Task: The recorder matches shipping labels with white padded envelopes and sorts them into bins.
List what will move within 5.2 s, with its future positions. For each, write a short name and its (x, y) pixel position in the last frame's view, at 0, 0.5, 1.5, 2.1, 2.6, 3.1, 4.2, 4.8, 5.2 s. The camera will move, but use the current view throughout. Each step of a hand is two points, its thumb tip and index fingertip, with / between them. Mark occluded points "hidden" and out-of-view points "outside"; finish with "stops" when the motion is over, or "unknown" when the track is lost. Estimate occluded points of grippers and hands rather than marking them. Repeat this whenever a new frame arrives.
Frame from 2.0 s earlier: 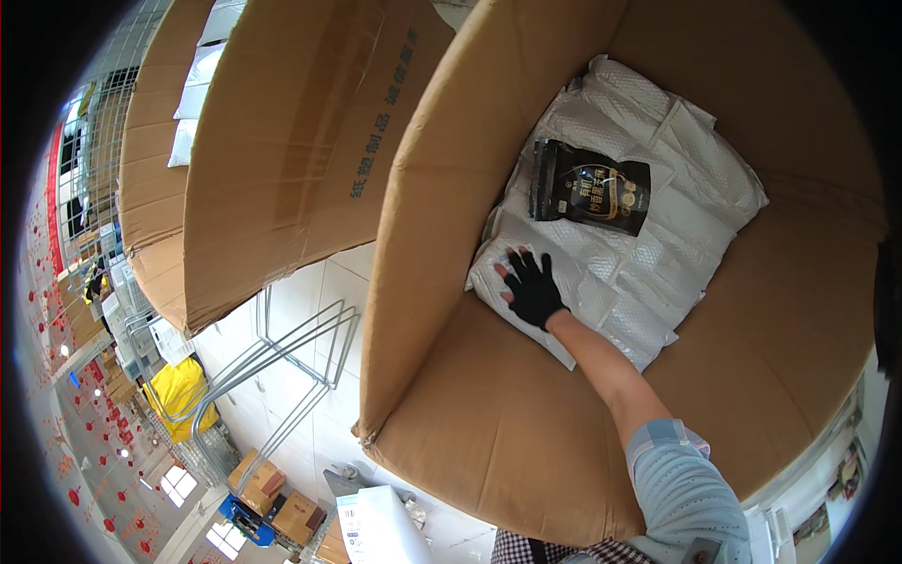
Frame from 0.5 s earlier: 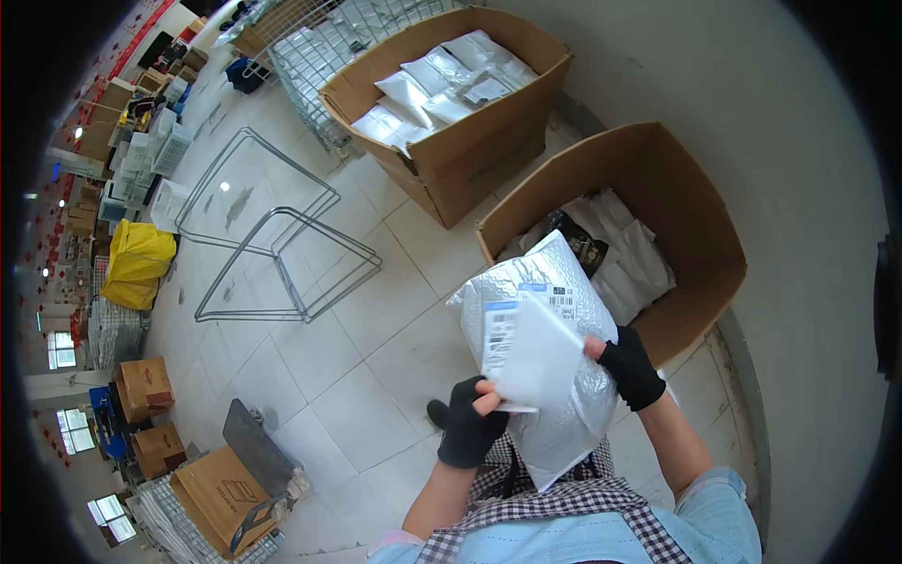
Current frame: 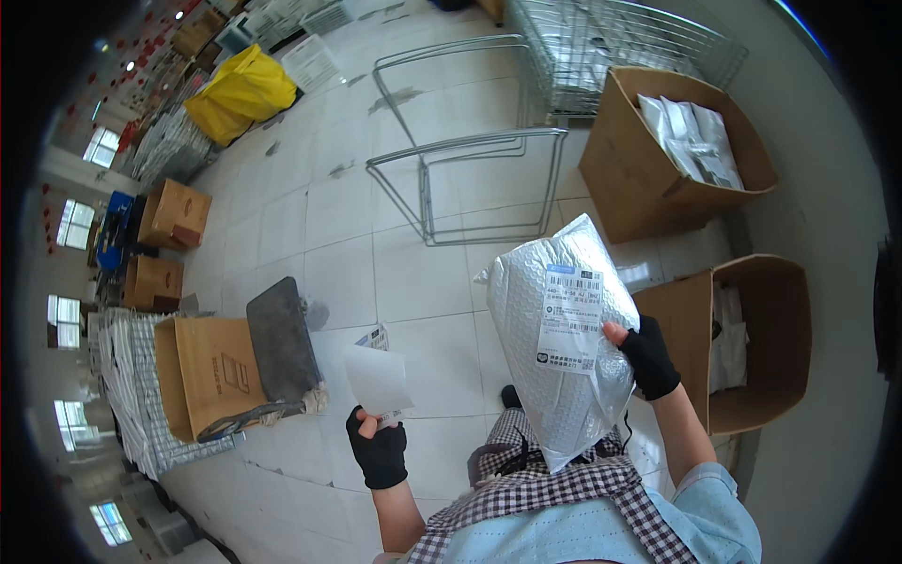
white padded envelope: (558, 338) (388, 213) (260, 111) (253, 81) (200, 61) hidden hidden hidden hidden
printed shipping label: (375, 352) (261, 311) (197, 165) (208, 134) (210, 107) (224, 91) (272, 49) (336, 10) outside
white label backing paper: (378, 381) (269, 324) (195, 171) (209, 134) (218, 102) (247, 71) hidden hidden hidden
left hand: (374, 415)/(374, 413) (265, 349)/(269, 350) (191, 177)/(195, 178) (206, 139)/(208, 141) (212, 109)/(212, 110) (225, 92)/(225, 92) (266, 51)/(268, 52) (328, 11)/(334, 15) outside
right hand: (612, 327)/(603, 319) (420, 194)/(429, 197) (267, 93)/(280, 99) (259, 68)/(266, 72) (215, 70)/(217, 66) (244, 74)/(246, 74) (275, 47)/(276, 50) (335, 8)/(335, 13) outside

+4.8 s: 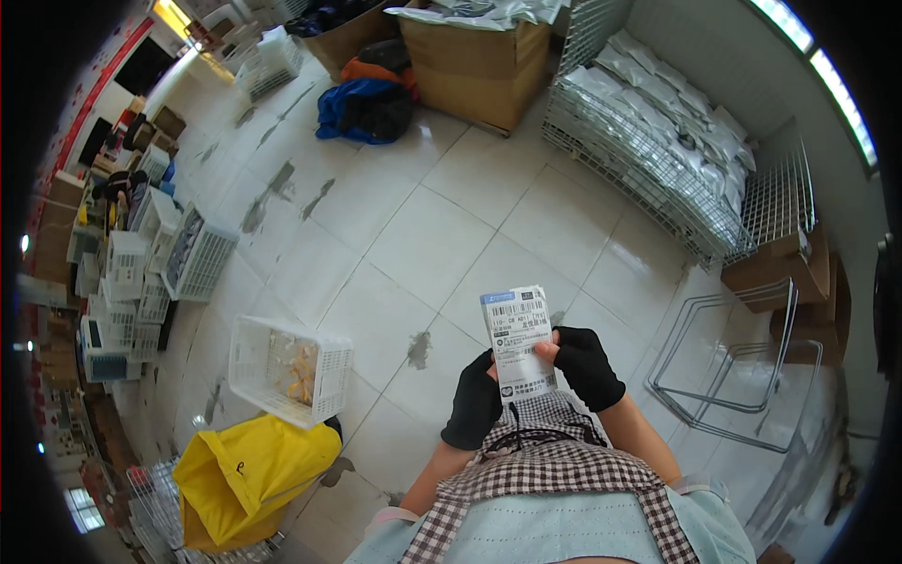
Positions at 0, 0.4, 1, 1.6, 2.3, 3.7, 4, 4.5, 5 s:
printed shipping label: (520, 341) (635, 183) (649, 92) (650, 98) (635, 77) (625, 94) (608, 100) stops
printed shipping label: hidden (573, 195) (616, 118) (626, 113) (623, 104) (562, 101) (568, 104) (573, 98) (586, 97)
white label backing paper: hidden hidden hidden hidden hidden (574, 111) (581, 114) (587, 100) (621, 106)
left hand: (505, 360)/(515, 354) (570, 219)/(571, 211) (622, 128)/(618, 128) (633, 117)/(627, 118) (622, 102)/(618, 102) (563, 98)/(559, 100) (569, 100)/(565, 101) (576, 97)/(571, 98) (586, 97)/(579, 92)
right hand: (542, 346)/(538, 355) (637, 202)/(629, 213) (652, 116)/(645, 123) (659, 116)/(656, 118) (634, 98)/(634, 96) (615, 114)/(615, 111) (590, 118)/(594, 116) (601, 101)/(601, 103) (620, 108)/(617, 104)

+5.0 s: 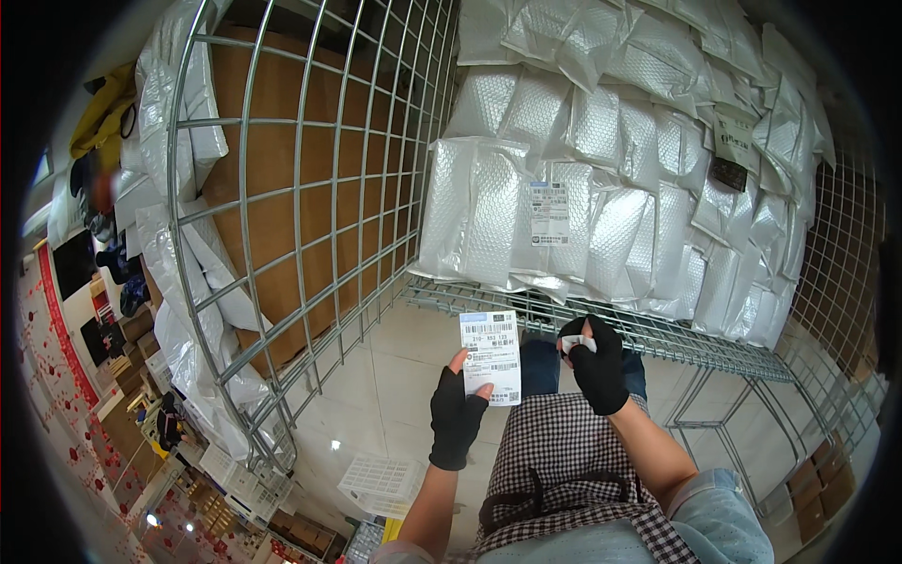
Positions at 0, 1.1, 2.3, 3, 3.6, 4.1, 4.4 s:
printed shipping label: (490, 357) (513, 348) (494, 366) (501, 206) (479, 211) (483, 220) (483, 220)
white label backing paper: hidden hidden hidden hidden (442, 419) (447, 388) (491, 326)
left hand: (489, 386)/(472, 358) (483, 401)/(489, 403) (485, 383)/(481, 378) (421, 434)/(418, 436) (431, 436)/(431, 433) (442, 409)/(439, 406) (484, 356)/(483, 345)
right hand: (572, 357)/(564, 337) (526, 355)/(516, 348) (506, 367)/(500, 365) (497, 251)/(500, 238) (470, 225)/(475, 199) (458, 332)/(462, 315) (504, 320)/(507, 328)

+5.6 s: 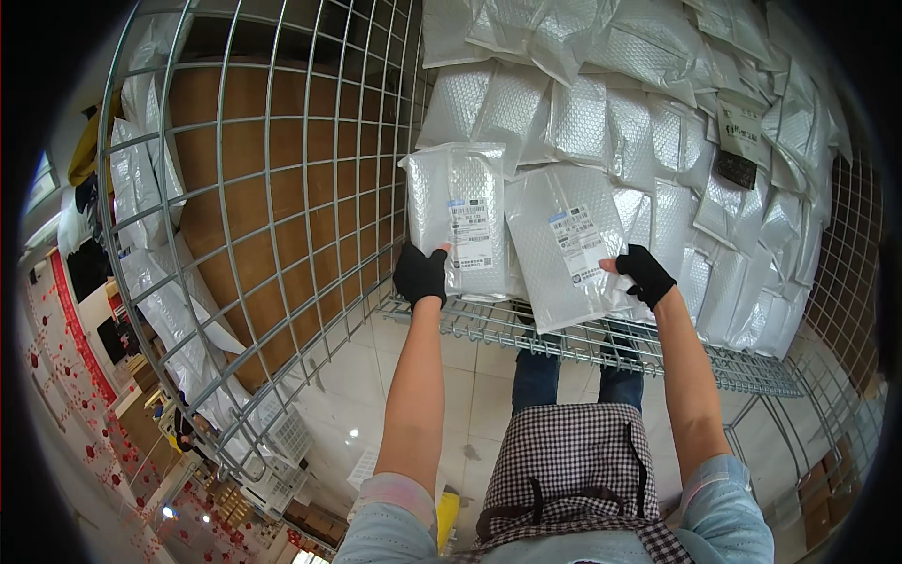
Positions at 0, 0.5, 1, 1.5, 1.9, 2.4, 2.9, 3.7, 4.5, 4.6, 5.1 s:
white padded envelope: (568, 247) (659, 309) (542, 438) (450, 524) (419, 535) (400, 547) (402, 549) (381, 536) (373, 533) (373, 538) (386, 563)
white padded envelope: (457, 221) (479, 366) (437, 546) outside outside (423, 563) (422, 563) (410, 562) outside outside outside
printed shipping label: (579, 244) (691, 340) (572, 475) (451, 533) (415, 539) (394, 549) (393, 551) (373, 535) (368, 533) (369, 537) (383, 563)
printed shipping label: (471, 233) (500, 392) outside outside outside hidden hidden (397, 563) outside outside outside
left hand: (443, 249)/(412, 242) (472, 399)/(470, 370) (460, 560)/(450, 537) outside outside outside/(425, 556) (416, 563)/(419, 556) outside/(412, 560) outside outside outside
right hand: (605, 264)/(607, 262) (706, 378)/(697, 332) (590, 524)/(583, 470) (452, 562)/(447, 544) (407, 557)/(408, 546) (384, 561)/(387, 553) (398, 563)/(397, 562) (357, 545)/(363, 539) (358, 548)/(360, 540) (359, 550)/(362, 543) outside/(375, 562)

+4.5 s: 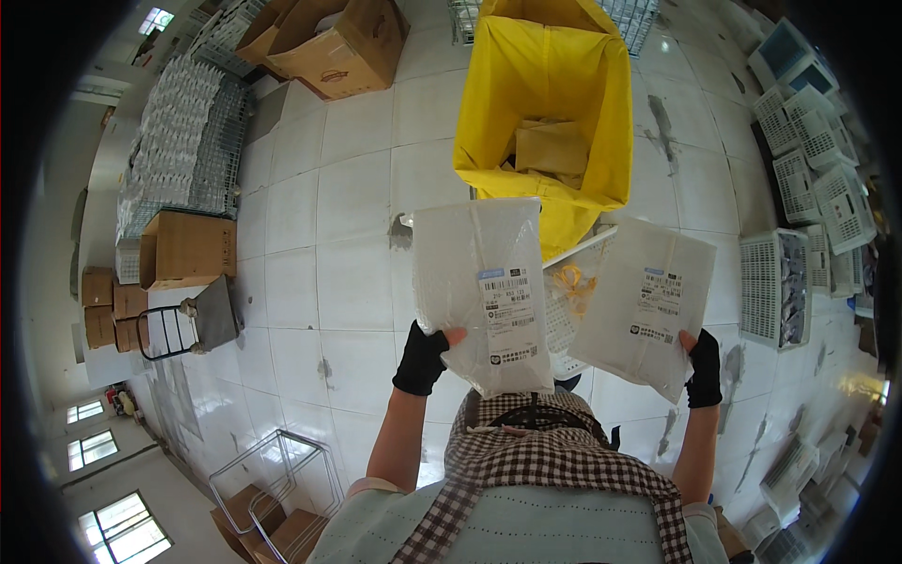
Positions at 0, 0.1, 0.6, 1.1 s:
white padded envelope: (644, 307) (647, 282) (618, 144) (653, 157)
white padded envelope: (482, 293) (478, 284) (457, 278) (457, 278)
printed shipping label: (657, 305) (658, 282) (630, 144) (645, 167)
printed shipping label: (507, 316) (504, 306) (480, 298) (478, 295)
left hand: (461, 334)/(457, 297) (458, 324)/(455, 288) (438, 319)/(432, 286) (441, 317)/(436, 287)
right hand: (685, 332)/(675, 325) (688, 309)/(679, 302) (666, 176)/(657, 169) (686, 153)/(698, 151)

